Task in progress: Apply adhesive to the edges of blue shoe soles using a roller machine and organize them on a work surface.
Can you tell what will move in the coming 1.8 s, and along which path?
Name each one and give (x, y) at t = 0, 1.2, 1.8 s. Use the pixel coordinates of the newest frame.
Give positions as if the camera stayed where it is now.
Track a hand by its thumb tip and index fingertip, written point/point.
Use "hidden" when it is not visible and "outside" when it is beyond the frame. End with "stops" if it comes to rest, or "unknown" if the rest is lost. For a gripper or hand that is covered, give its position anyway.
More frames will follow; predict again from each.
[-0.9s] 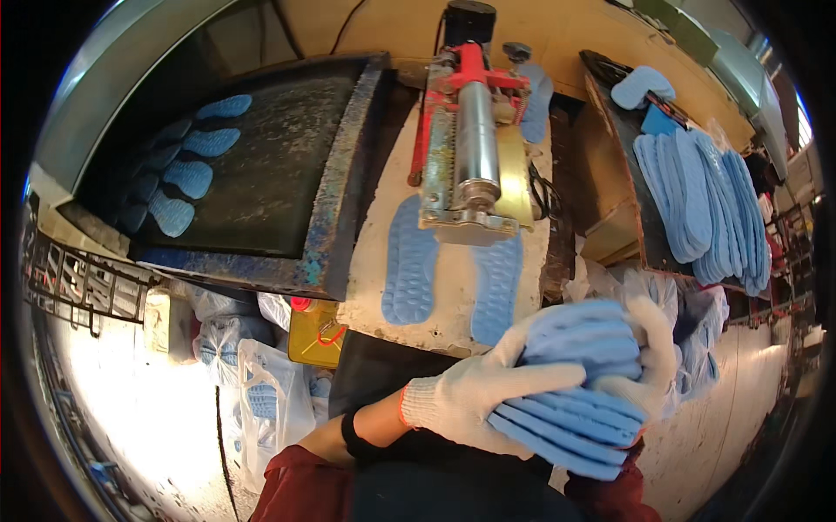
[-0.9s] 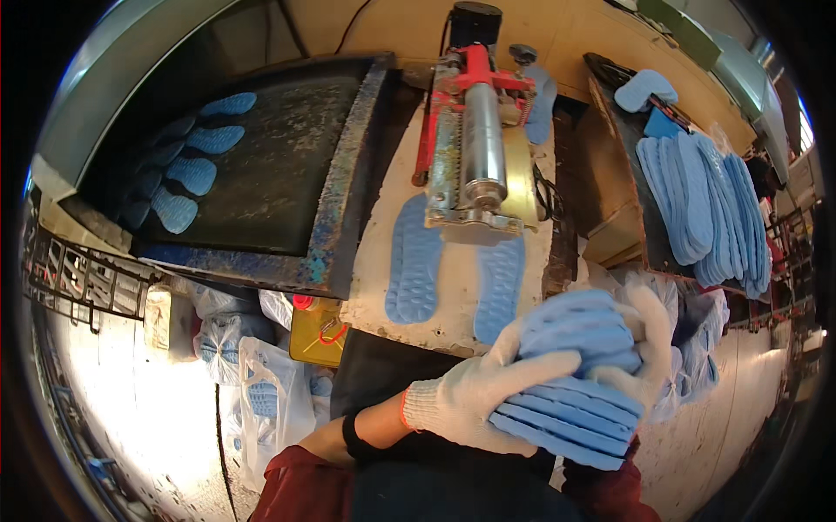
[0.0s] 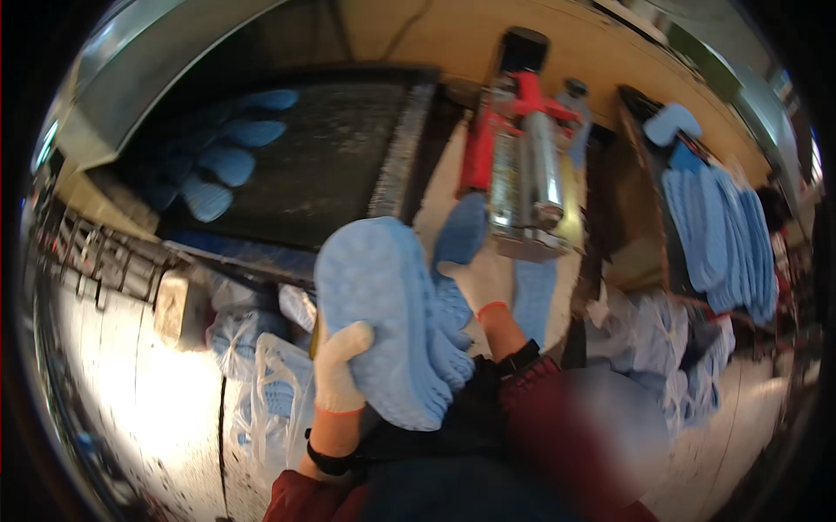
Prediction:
thick stack of blue shoe soles: (388, 320) (453, 278) (454, 265)
small pile of blue shoe soles: (456, 261) (513, 277) (513, 277)
left hand: (365, 331)/(358, 282) (433, 263)/(406, 233) (427, 252)/(417, 223)
right hand: (449, 268)/(489, 237) (481, 273)/(481, 252) (481, 274)/(480, 253)

